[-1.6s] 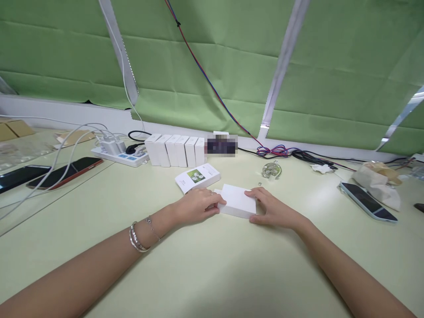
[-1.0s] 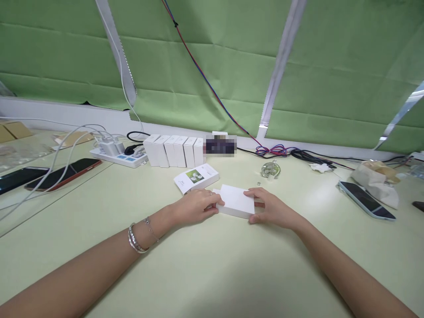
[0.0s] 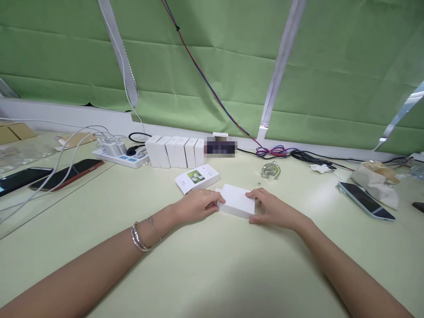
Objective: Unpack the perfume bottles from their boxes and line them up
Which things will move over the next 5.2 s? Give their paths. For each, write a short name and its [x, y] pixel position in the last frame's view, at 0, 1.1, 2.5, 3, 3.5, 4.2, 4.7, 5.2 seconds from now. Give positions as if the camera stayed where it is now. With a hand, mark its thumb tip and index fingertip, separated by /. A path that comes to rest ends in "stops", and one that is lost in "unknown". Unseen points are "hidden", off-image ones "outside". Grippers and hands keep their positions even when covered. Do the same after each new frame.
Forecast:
white cardboard insert: [237, 201] [233, 181] [147, 157] [157, 163] [171, 170] [187, 182] [181, 179] [178, 178]
white perfume box with green picture: [197, 178] [197, 178] [190, 185] [220, 186] [212, 201] [213, 199] stops
left hand: [216, 207]/[222, 204] [213, 190]/[207, 167] [161, 160]/[150, 153] [168, 175]/[175, 162] [185, 185]/[189, 173] [200, 205]/[199, 179] [196, 203]/[196, 182] [191, 199]/[192, 180]
right hand: [251, 220]/[247, 197] [248, 204]/[251, 182] [196, 202]/[188, 173] [210, 193]/[214, 173] [208, 210]/[208, 181] [203, 213]/[209, 179] stops

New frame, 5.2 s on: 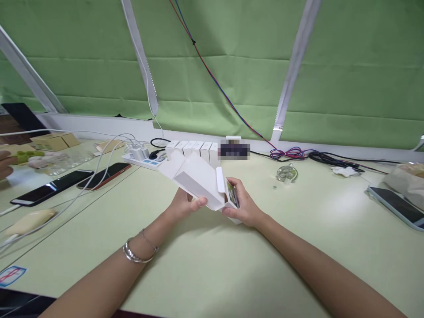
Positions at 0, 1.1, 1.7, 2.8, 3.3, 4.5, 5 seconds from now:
white cardboard insert: [197, 178] [206, 181] [207, 180] hidden hidden hidden hidden
white perfume box with green picture: [230, 198] [228, 199] [225, 199] [205, 175] stops
round glass perfume bottle: [286, 174] [286, 174] [286, 174] [286, 174] [286, 174] [239, 201] [238, 201]
small spray nozzle: [274, 187] [274, 187] [274, 187] [274, 187] [274, 187] [274, 187] [265, 186]
left hand: [210, 198]/[209, 180] [218, 193]/[214, 175] [212, 205]/[195, 163] [208, 186]/[199, 175] [209, 183]/[187, 163] [226, 207]/[232, 189] [230, 212]/[234, 193]
right hand: [220, 212]/[224, 180] [220, 210]/[225, 179] [223, 212]/[222, 179] [234, 188]/[231, 181] [295, 174]/[303, 160] [250, 199]/[244, 191] [268, 188]/[263, 185]

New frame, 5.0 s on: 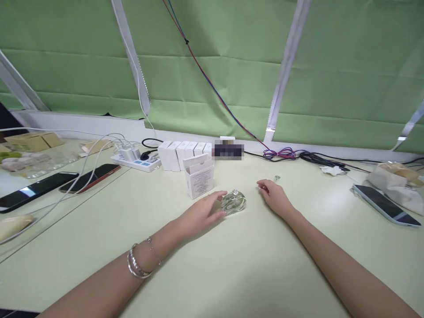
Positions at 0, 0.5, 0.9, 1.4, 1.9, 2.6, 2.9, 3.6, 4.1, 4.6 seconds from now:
small spray nozzle: [259, 186] [237, 189] [237, 190] [237, 190] [237, 189] [237, 189] [238, 189] [238, 189] [238, 190] hidden
silver perfume cap: [277, 179] [277, 179] [277, 179] [277, 179] [277, 179] [277, 179] [277, 179] [265, 184] [248, 181] [237, 192]
left hand: [224, 213]/[229, 194] [229, 215]/[229, 211] [229, 215]/[228, 212] [229, 214]/[228, 211] [229, 215]/[228, 212] [229, 214]/[229, 211] [229, 215]/[229, 211] [229, 214]/[229, 209] [229, 215]/[228, 213] [218, 198]/[217, 185]
right hand: [261, 188]/[257, 186] [240, 189]/[237, 189] [242, 191]/[236, 192] [242, 191]/[238, 192] [243, 192]/[239, 194] [241, 191]/[237, 191] [242, 191]/[237, 193] [271, 185]/[269, 182] [254, 184]/[251, 177] [237, 207]/[233, 186]

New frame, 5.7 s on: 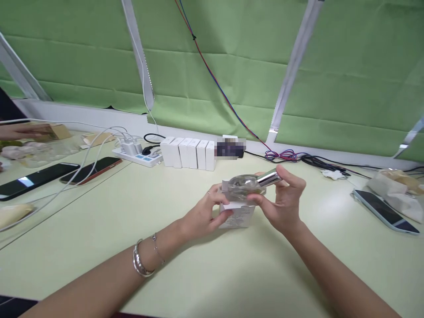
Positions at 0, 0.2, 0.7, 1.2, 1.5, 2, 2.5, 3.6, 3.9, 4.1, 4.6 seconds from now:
white perfume box with green picture: [237, 212] [237, 212] [234, 208] [236, 207] [237, 208] [237, 208] [235, 208] [234, 205] [243, 183] [245, 170] [225, 158]
round glass perfume bottle: [244, 185] [239, 191] [234, 194] hidden hidden hidden hidden hidden hidden hidden hidden
silver perfume cap: [268, 178] [251, 181] hidden hidden hidden hidden hidden hidden hidden hidden hidden
white perfume box: [167, 152] [167, 152] [167, 152] [167, 152] [167, 152] [167, 152] [167, 152] [167, 152] [167, 152] [167, 152] [181, 153]
white perfume box: [176, 153] [176, 153] [176, 153] [176, 153] [176, 153] [176, 153] [176, 153] [176, 153] [176, 153] [176, 153] [190, 154]
white perfume box: [184, 153] [184, 153] [184, 153] [184, 153] [184, 153] [184, 153] [184, 153] [184, 153] [184, 153] [184, 153] [198, 155]
white perfume box: [193, 154] [193, 154] [193, 154] [193, 154] [193, 154] [193, 154] [193, 154] [193, 154] [193, 154] [193, 154] [209, 155]
white perfume box: [201, 155] [201, 155] [201, 155] [201, 155] [201, 155] [201, 155] [201, 155] [201, 155] [201, 155] [201, 155] [215, 157]
white perfume box: [210, 155] [210, 155] [210, 155] [210, 155] [210, 155] [210, 155] [210, 155] [210, 155] [210, 155] [210, 155] [224, 157]
left hand: [229, 211]/[230, 206] [230, 212]/[225, 200] [225, 208]/[224, 199] [226, 206]/[229, 196] [226, 207]/[228, 195] [221, 197]/[223, 187] [219, 196]/[227, 193] [216, 195]/[227, 193] [219, 196]/[217, 176] [186, 164]/[176, 155] unknown
right hand: [249, 196]/[277, 171] [250, 195]/[249, 174] [254, 196]/[247, 189] [255, 192]/[259, 187] [251, 196]/[252, 203] [254, 195]/[254, 199] [253, 199]/[246, 200] [235, 213]/[236, 197] [242, 193]/[241, 179] [243, 179]/[253, 162] [223, 169]/[232, 156]

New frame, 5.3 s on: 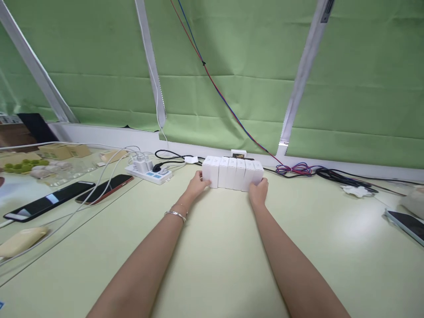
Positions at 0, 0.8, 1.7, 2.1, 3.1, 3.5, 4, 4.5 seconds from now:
left hand: [210, 181]/[205, 173] [218, 186]/[208, 175] [215, 184]/[205, 175] [212, 183]/[205, 175] [213, 183]/[205, 176] [211, 177]/[202, 158] [210, 177]/[206, 160] [211, 177]/[205, 160]
right hand: [253, 184]/[257, 178] [246, 187]/[258, 178] [252, 186]/[255, 175] [252, 187]/[254, 174] [269, 178]/[270, 185] [270, 177]/[268, 180] stops

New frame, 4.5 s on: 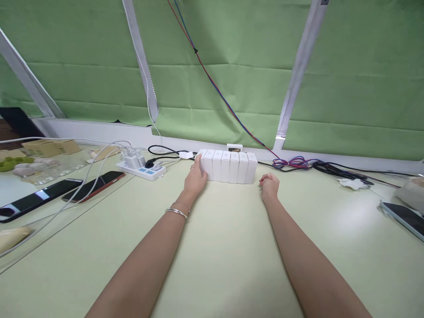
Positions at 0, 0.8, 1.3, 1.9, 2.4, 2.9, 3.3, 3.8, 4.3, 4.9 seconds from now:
white perfume box: [203, 164] [202, 164] [198, 163] [204, 190] [204, 195] [235, 211] [234, 210] [237, 227] [237, 222] [236, 209]
left hand: [205, 173]/[199, 155] [204, 170]/[199, 157] [201, 169]/[197, 159] [207, 183]/[204, 179] [200, 185]/[192, 177] [228, 205]/[219, 197] [227, 204]/[223, 184] [236, 222]/[238, 215] [216, 201]/[226, 200] [232, 221]/[237, 205]
right hand: [264, 170]/[261, 174] [262, 171]/[261, 178] [263, 171]/[261, 174] [238, 194]/[237, 187] [218, 209]/[223, 185] [247, 214]/[251, 196] [245, 213]/[248, 189] [247, 233]/[241, 214] [246, 228]/[260, 209] [244, 222]/[261, 199]

